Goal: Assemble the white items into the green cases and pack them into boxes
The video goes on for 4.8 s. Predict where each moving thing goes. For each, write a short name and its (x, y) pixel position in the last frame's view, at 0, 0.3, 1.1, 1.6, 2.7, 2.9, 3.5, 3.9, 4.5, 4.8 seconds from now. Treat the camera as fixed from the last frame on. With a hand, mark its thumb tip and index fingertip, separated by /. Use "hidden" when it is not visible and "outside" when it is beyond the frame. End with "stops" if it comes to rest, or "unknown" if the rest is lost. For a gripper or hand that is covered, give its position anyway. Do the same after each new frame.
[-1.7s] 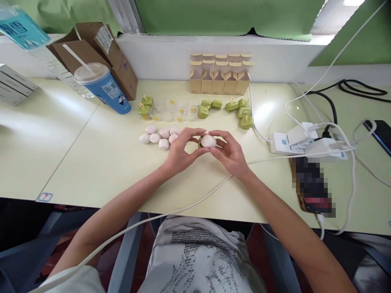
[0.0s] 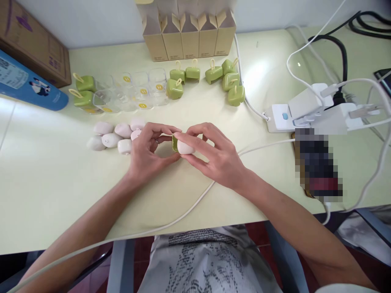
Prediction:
pale pink egg-shaped sponge: (185, 146) (186, 144) (183, 134) (178, 145) (180, 149) (180, 149) (174, 136) (186, 128) stops
green case lid with loop: (175, 144) (177, 145) (178, 143) (189, 148) (182, 153) (182, 152) (183, 135) (193, 125) stops
left hand: (188, 159)/(172, 137) (191, 159)/(178, 138) (186, 153)/(179, 132) (185, 149)/(178, 133) (185, 153)/(187, 141) (187, 154)/(187, 141) (182, 140)/(177, 128) (179, 139)/(180, 128) (174, 137)/(172, 119) (182, 146)/(180, 121)
right hand: (188, 150)/(171, 141) (186, 149)/(175, 140) (183, 150)/(176, 123) (181, 157)/(170, 136) (185, 155)/(192, 146) (183, 157)/(192, 146) (180, 151)/(182, 125) (185, 140)/(193, 115) stops

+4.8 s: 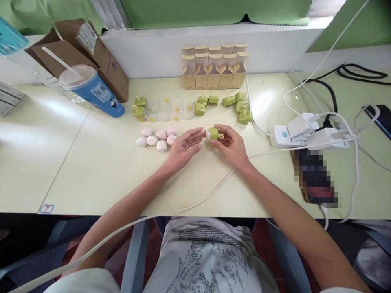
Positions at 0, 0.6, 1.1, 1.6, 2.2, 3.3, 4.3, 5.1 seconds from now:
pale pink egg-shaped sponge: (208, 134) (210, 138) (212, 142) (228, 128) (230, 127) (228, 134) (212, 136) (207, 141)
green case lid with loop: (213, 133) (211, 145) (214, 134) (224, 124) (224, 126) (223, 131) (219, 134) (213, 138)
clear plastic case body: (153, 104) (153, 104) (153, 104) (153, 104) (157, 112) (200, 145) stops
left hand: (208, 146)/(206, 130) (175, 124)/(179, 123) (154, 117)/(152, 116) (147, 123)/(155, 121) (167, 118)/(163, 116) (206, 153)/(201, 136) (208, 150)/(208, 133) (207, 152)/(209, 132)
right hand: (210, 141)/(214, 126) (209, 152)/(207, 143) (218, 140)/(212, 127) (229, 131)/(224, 113) (235, 123)/(225, 117) (236, 120)/(221, 121) (215, 143)/(215, 125) (212, 148)/(212, 133)

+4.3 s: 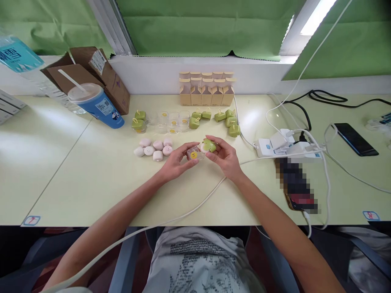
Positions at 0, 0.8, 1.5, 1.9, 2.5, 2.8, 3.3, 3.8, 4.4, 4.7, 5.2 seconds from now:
pale pink egg-shaped sponge: (202, 147) (198, 152) (196, 154) (195, 156) (193, 155) hidden hidden hidden hidden hidden hidden
green case lid with loop: (209, 146) (204, 149) (203, 152) (201, 154) (197, 152) (189, 133) (154, 99) (149, 109) (150, 114) stops
clear plastic case body: (193, 154) (194, 155) (195, 155) (195, 158) (193, 156) (183, 136) (154, 107) (149, 116) (151, 121) stops
left hand: (199, 160)/(200, 145) (199, 161)/(200, 144) (200, 168)/(199, 144) (202, 169)/(201, 146) (203, 166)/(199, 144) (171, 132)/(169, 118) (139, 120)/(132, 112) (143, 124)/(137, 114) (144, 123)/(137, 115) (145, 124)/(135, 113) (146, 121)/(128, 109)
right hand: (205, 154)/(205, 138) (202, 158)/(203, 145) (208, 149)/(204, 145) (206, 152)/(205, 150) (195, 162)/(198, 149) (185, 143)/(188, 134) (155, 105)/(156, 105) (148, 113)/(147, 108) (151, 119)/(147, 108) (170, 119)/(168, 104) (230, 132)/(232, 125)

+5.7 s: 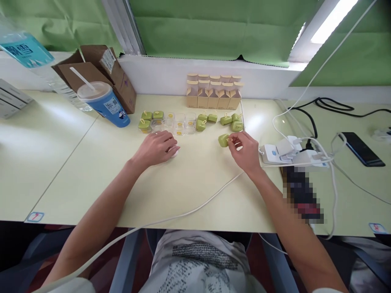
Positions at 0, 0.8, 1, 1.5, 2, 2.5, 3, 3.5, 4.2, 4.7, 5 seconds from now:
green case lid with loop: (224, 140) (216, 151) (214, 152) (217, 151) (220, 148) (205, 158) (206, 157) (204, 158) (198, 155) (181, 144) (185, 146)
pale pink egg-shaped sponge: (173, 151) (173, 152) (177, 151) hidden hidden hidden (196, 160) (196, 161) (195, 158) (194, 156) (200, 154)
left hand: (176, 144)/(173, 148) (176, 156)/(174, 151) (181, 154)/(177, 151) (184, 152)/(191, 151) (191, 158)/(198, 151) (196, 159)/(198, 158) (197, 158)/(196, 158) (196, 159)/(195, 159) (199, 160)/(198, 150) (187, 151)/(181, 138) (190, 154)/(184, 140)
right hand: (230, 140)/(228, 139) (206, 150)/(206, 147) (209, 147)/(209, 149) (218, 144)/(216, 144) (221, 148)/(217, 143) (205, 160)/(201, 155) (207, 160)/(201, 150) (205, 163)/(201, 152) (200, 156)/(202, 157) (197, 161)/(188, 157) (200, 156)/(197, 149)

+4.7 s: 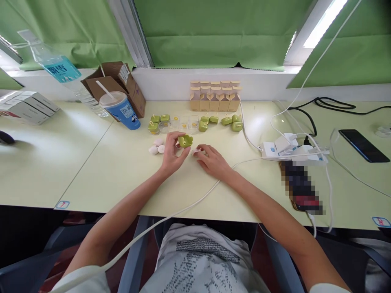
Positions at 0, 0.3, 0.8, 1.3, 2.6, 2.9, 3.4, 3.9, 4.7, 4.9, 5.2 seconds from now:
green case lid with loop: (185, 141) (189, 143) (198, 150) (199, 154) (198, 155) (198, 155) (200, 160) (205, 154) (204, 154) stops
pale pink egg-shaped sponge: (197, 154) (202, 151) (206, 150) (206, 154) (205, 156) (205, 156) (205, 158) (208, 156) (203, 159) stops
left hand: (190, 148)/(185, 136) (193, 150)/(187, 138) (199, 158)/(200, 143) (201, 158)/(203, 147) (200, 164)/(206, 149) (199, 163)/(206, 153) (199, 159)/(206, 156) (202, 161)/(201, 155) stops
right hand: (200, 158)/(191, 154) (203, 153)/(199, 147) (204, 154)/(205, 146) (202, 156)/(203, 152) (207, 163)/(205, 150) (207, 165)/(205, 151) (205, 168)/(199, 153) (206, 160)/(202, 152) (202, 162)/(196, 156) (203, 162)/(197, 153) (203, 163)/(198, 151)

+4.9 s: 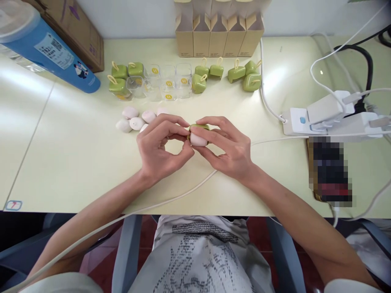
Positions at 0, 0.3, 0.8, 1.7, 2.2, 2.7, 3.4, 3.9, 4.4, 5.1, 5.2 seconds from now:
green case lid with loop: (199, 129) (201, 129) (198, 130) (223, 116) (225, 119) (222, 117) (203, 127) (197, 131) (196, 127) (121, 79) (124, 76)
pale pink egg-shaped sponge: (199, 139) (201, 140) (201, 133) (226, 107) (229, 110) (222, 109) (195, 134) (188, 136) hidden hidden hidden
clear plastic case body: (136, 86) (136, 86) (136, 86) (133, 91) (162, 106) (186, 128) (187, 133) (187, 137) (189, 136) (125, 90) (127, 87)
left hand: (196, 140)/(189, 139) (198, 144)/(191, 139) (200, 139)/(192, 126) (130, 88)/(127, 96) (155, 107)/(155, 108) (189, 136)/(180, 116) (193, 147)/(193, 118) (197, 153)/(194, 121) (197, 144)/(194, 108) (146, 88)/(119, 74) (149, 85)/(123, 76)
right hand: (198, 146)/(187, 134) (198, 148)/(189, 130) (200, 141)/(191, 124) (234, 103)/(223, 99) (233, 110)/(222, 102) (230, 114)/(219, 97) (199, 141)/(199, 118) (197, 147)/(196, 120) (197, 141)/(190, 113) (203, 134)/(193, 135) (204, 134)/(194, 136)

